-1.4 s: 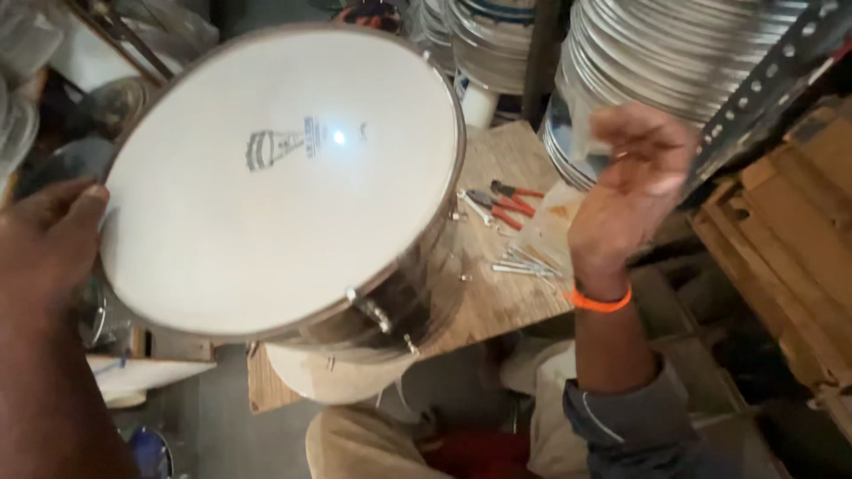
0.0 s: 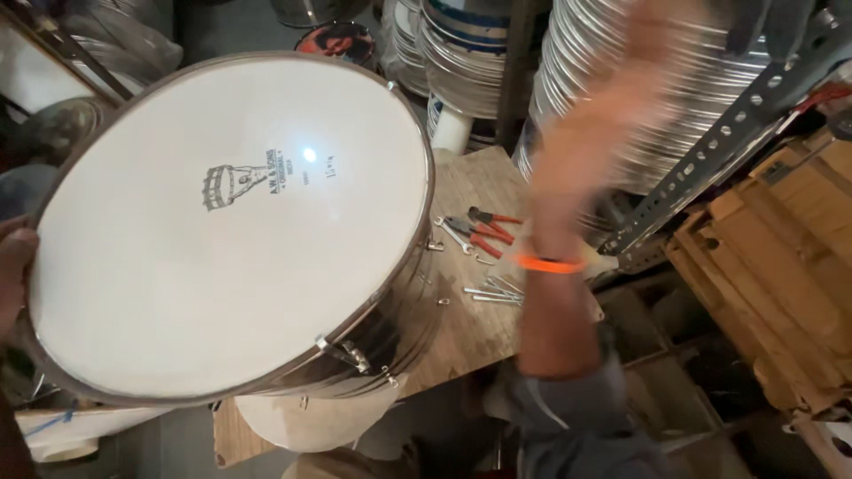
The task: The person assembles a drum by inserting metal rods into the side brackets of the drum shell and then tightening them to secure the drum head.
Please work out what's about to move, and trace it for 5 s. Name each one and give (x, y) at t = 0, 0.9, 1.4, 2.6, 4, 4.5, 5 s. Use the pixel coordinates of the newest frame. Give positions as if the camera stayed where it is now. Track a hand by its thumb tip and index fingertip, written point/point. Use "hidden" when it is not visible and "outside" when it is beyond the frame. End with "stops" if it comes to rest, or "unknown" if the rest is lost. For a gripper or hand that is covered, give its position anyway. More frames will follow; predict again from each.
metal drum with white head: (250, 242) (245, 261) (233, 313) (209, 364) (241, 336) (270, 288) (261, 268)
left hand: (44, 230)/(66, 238) (19, 313)/(29, 272) (91, 450)/(83, 391) (241, 462)/(206, 446) (191, 392)/(172, 387) (85, 304)/(74, 326) (40, 298)/(54, 316)
right hand: (524, 103)/(501, 19) (356, 382)/(410, 272) (455, 281)/(478, 206) (310, 440)/(293, 414) (343, 403)/(341, 382) (332, 406)/(332, 379) (302, 405)/(308, 379)

